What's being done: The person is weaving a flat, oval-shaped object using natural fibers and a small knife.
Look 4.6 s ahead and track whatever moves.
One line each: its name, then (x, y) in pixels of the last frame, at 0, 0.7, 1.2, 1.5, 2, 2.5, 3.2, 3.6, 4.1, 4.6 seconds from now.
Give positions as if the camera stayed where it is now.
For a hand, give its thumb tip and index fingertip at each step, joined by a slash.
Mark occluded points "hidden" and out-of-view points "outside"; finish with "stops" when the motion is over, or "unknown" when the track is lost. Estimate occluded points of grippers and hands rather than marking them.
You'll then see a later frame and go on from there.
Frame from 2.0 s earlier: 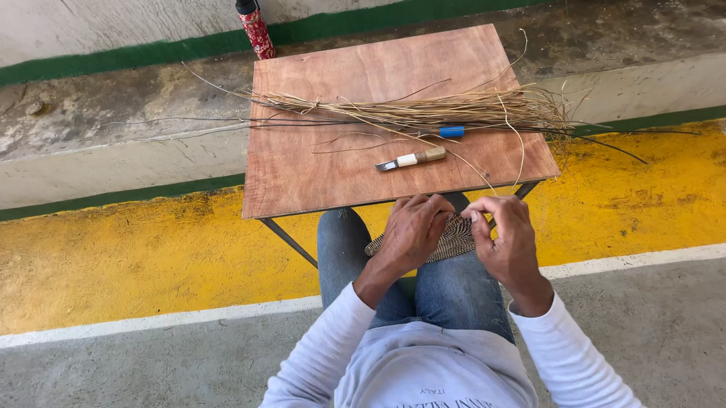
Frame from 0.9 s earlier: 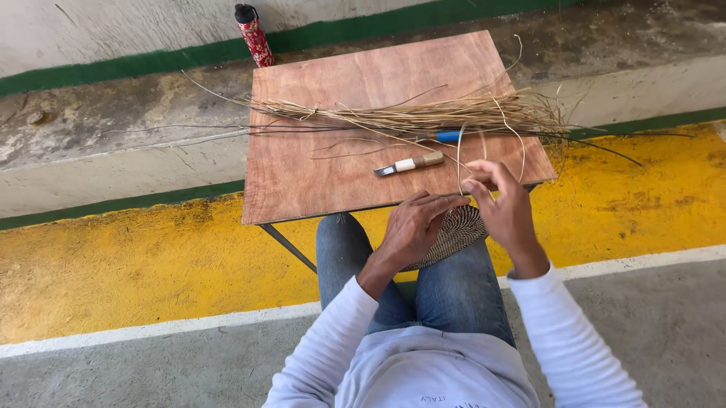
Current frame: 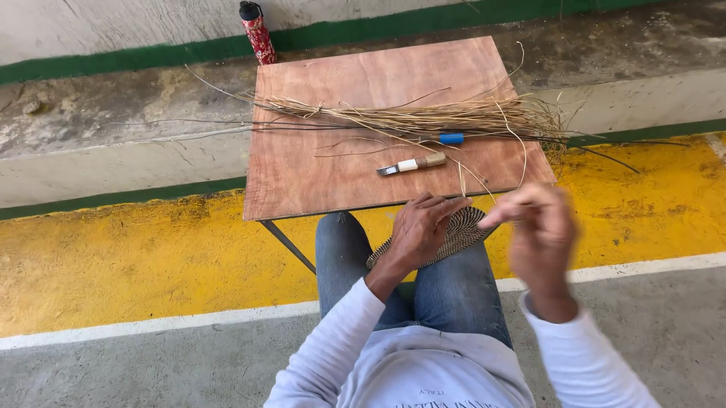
thin pale weaving strand: (463, 181) (526, 276) (549, 255) (547, 256) (547, 259) (542, 253) (544, 265) stops
left hand: (449, 219)/(467, 199) (449, 224)/(457, 213) (451, 225)/(453, 216) (451, 227)/(453, 219) (451, 229)/(455, 224) (453, 232)/(456, 225) (453, 237)/(455, 229) stops
right hand: (521, 209)/(508, 216) (542, 191)/(534, 186) (482, 201)/(484, 199) (484, 206)/(486, 205) (481, 211)/(486, 208) (475, 215)/(479, 206) (474, 216)/(478, 208) stops

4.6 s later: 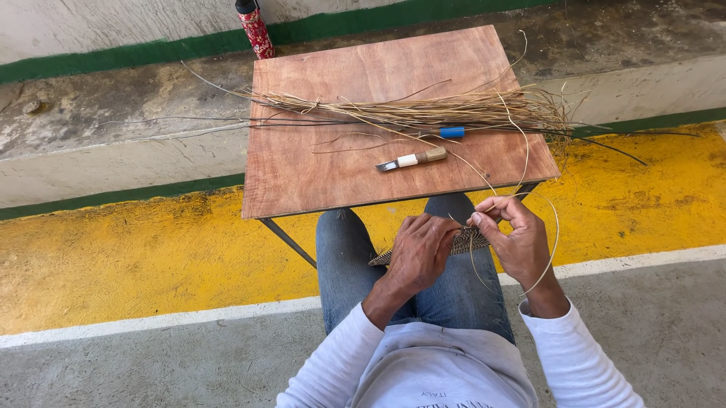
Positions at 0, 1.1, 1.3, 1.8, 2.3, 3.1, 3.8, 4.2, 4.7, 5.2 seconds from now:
oval woven mat: (456, 244) (455, 244) (460, 246) (418, 225) (411, 238) (415, 218) (431, 221) (429, 229) (431, 228) (420, 236)
awl with blue handle end: (442, 133) (442, 133) (442, 133) (436, 130) (456, 123) (443, 247) (448, 255) (454, 264) (445, 251) (442, 254)
thin pale weaving strand: (547, 265) (542, 260) (543, 257) (448, 274) (451, 235) (496, 229) (511, 261) (518, 237) (526, 252) (525, 243)
left hand: (455, 236)/(456, 227) (455, 238)/(455, 228) (461, 246)/(456, 234) (410, 226)/(402, 221) (408, 214)/(399, 206) (416, 225)/(410, 213) (433, 239)/(428, 228) (435, 241)/(431, 227) (433, 240)/(429, 227) (428, 242)/(424, 223)
right hand: (477, 216)/(480, 209) (475, 218)/(477, 210) (473, 203)/(474, 195) (436, 137)/(434, 126) (453, 133)/(455, 112) (436, 249)/(433, 223) (446, 257)/(440, 237) (452, 251)/(441, 232) (445, 253)/(437, 232) (438, 256)/(433, 232)

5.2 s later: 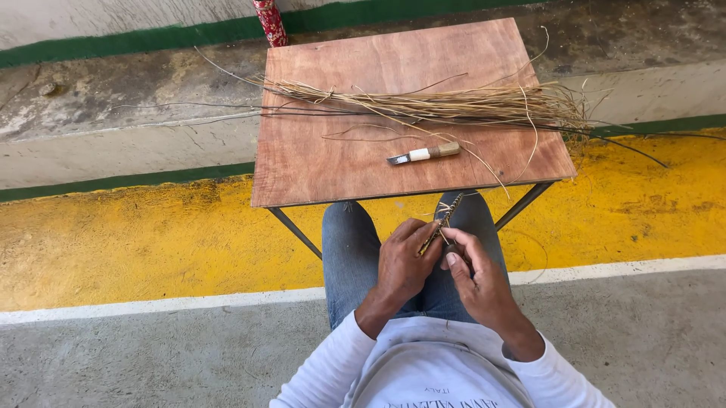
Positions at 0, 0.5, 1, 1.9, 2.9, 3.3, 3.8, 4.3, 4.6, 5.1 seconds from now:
oval woven mat: (432, 235) (431, 233) (428, 236) (428, 231) (422, 213) (430, 232) (437, 240) (440, 231) (448, 232) (398, 260)
awl with blue handle end: (455, 254) (452, 253) (453, 251) (450, 253) (470, 210) (474, 225) (479, 247) (480, 254) (479, 255) (398, 220)
thin pale weaving strand: (540, 247) (538, 237) (539, 236) (536, 237) (494, 280) (477, 297) (464, 316) (477, 302) (474, 300) (424, 265)
left hand: (441, 241)/(437, 222) (437, 243)/(436, 217) (434, 240)/(434, 214) (434, 240)/(436, 213) (432, 216)/(428, 203) (446, 231)/(444, 220) (448, 227)/(442, 216) (450, 238)/(445, 229) (452, 240)/(447, 237) (392, 198)/(392, 194)
right hand: (450, 256)/(446, 232) (449, 256)/(443, 232) (448, 255)/(442, 230) (442, 254)/(440, 229) (452, 203)/(457, 181) (460, 221)/(463, 203) (469, 250)/(468, 225) (469, 257)/(466, 235) (466, 255)/(466, 236) (460, 164)/(457, 156)

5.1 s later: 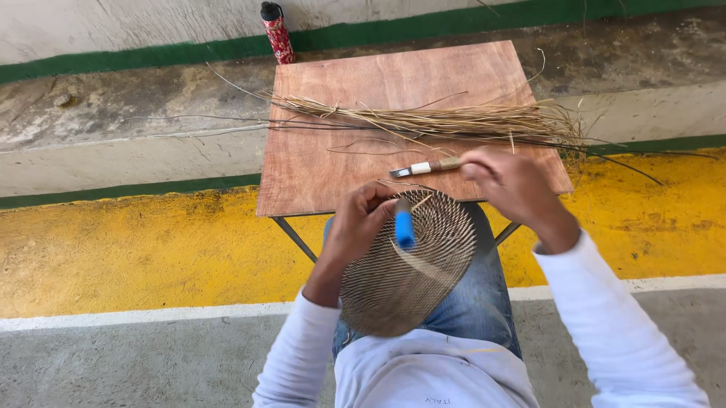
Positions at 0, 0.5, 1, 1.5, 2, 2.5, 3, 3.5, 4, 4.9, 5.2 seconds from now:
oval woven mat: (403, 264) (400, 286) (401, 286) (404, 288) (393, 288) (379, 290) stops
awl with blue handle end: (404, 224) (420, 229) (428, 229) stops
small knife with white-banded wooden handle: (425, 168) (435, 164) (505, 267) (544, 279) (577, 251) (541, 254) (516, 257) (484, 255) (488, 252) (550, 234) (474, 269)
thin pale weaving strand: (429, 270) (436, 256) (470, 274) (477, 233) (472, 233) (491, 262) (479, 241) (475, 260) (476, 264) (473, 254) (468, 269)
left hand: (397, 203)/(397, 199) (412, 225)/(413, 225) (416, 225)/(412, 223) (419, 228)/(418, 224) (400, 212)/(396, 201) (486, 278)/(481, 286) (467, 263)/(471, 275) (465, 267)/(468, 285) (465, 271)/(467, 288) (460, 270)/(461, 287) (463, 271)/(462, 271)
right hand: (466, 170)/(462, 163) (433, 175)/(438, 162) (472, 275)/(462, 276) (501, 261)/(494, 253) (539, 251)/(530, 264) (505, 239)/(504, 229) (522, 241)/(492, 244) (491, 258)/(484, 240) (493, 258)/(491, 244) (563, 219)/(557, 205) (479, 268)/(473, 263)

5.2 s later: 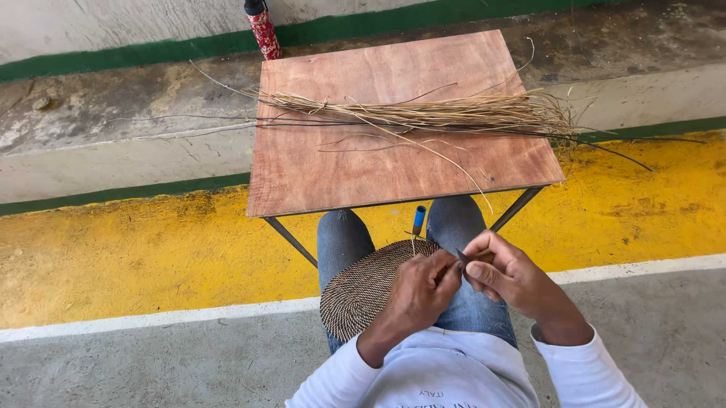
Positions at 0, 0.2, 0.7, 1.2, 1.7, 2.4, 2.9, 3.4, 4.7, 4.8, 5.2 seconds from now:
oval woven mat: (374, 288) (374, 288) (374, 288) (374, 288) (374, 288) (374, 288) (374, 288) (374, 288) (390, 286) (393, 289) (415, 265)
awl with blue handle end: (419, 220) (419, 220) (419, 220) (419, 220) (419, 220) (419, 220) (419, 220) (419, 220) (420, 219) (423, 221) (467, 259)
small knife with white-banded wooden handle: (467, 265) (475, 266) (525, 255) (469, 249) (475, 245) (486, 245) (521, 254) (489, 250) (461, 156) stops
thin pale weaving strand: (462, 265) (467, 270) (465, 245) (461, 257) (464, 256) (463, 251) (457, 237) (464, 257) (461, 231) (462, 231) (499, 319)
left hand: (457, 268)/(456, 268) (460, 275)/(459, 279) (452, 264)/(449, 270) (462, 267)/(453, 272) (462, 265)/(453, 273) (458, 265)/(450, 271) (445, 258)/(441, 262) (452, 272)/(449, 276) (387, 247)/(381, 239) (388, 247)/(382, 247) (401, 239)/(396, 232)
right hand: (473, 265)/(467, 260) (484, 264)/(475, 260) (525, 229)/(509, 216) (474, 256)/(472, 244) (482, 250)/(476, 240) (489, 248)/(481, 237) (520, 243)/(506, 229) (480, 251)/(473, 252) (514, 197)/(507, 197) (515, 220)/(508, 219) (514, 218)/(506, 212)

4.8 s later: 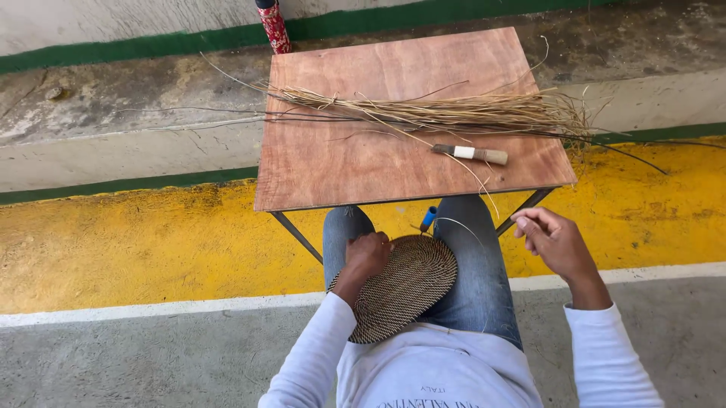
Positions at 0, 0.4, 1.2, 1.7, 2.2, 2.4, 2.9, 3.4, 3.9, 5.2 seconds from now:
oval woven mat: (397, 287) (420, 263) (453, 240) (424, 225) (419, 230) (419, 238) (449, 248) (457, 261) (465, 257) (463, 251)
awl with blue handle end: (428, 219) (473, 258) (487, 261) (484, 253) (459, 134) (467, 142) (478, 143) stops
thin pale weaving strand: (467, 229) (504, 318) (492, 203) (455, 217) (453, 261) (453, 260) (482, 304) (468, 325) (549, 228) (563, 282)
left hand: (392, 245)/(386, 244) (406, 236)/(401, 230) (459, 248)/(452, 232) (409, 208)/(405, 199) (403, 205)/(397, 197) (406, 203)/(400, 198) (443, 242)/(428, 209) (460, 241)/(465, 233) (470, 239)/(471, 236) (462, 254)/(471, 241)
right hand: (522, 219)/(515, 217) (521, 216)/(513, 211) (470, 264)/(480, 239) (486, 271)/(482, 224) (454, 142)/(456, 128) (463, 140)/(463, 127) (495, 228)/(493, 218) (466, 253)/(484, 236) (631, 216)/(603, 218) (502, 225)/(501, 218)

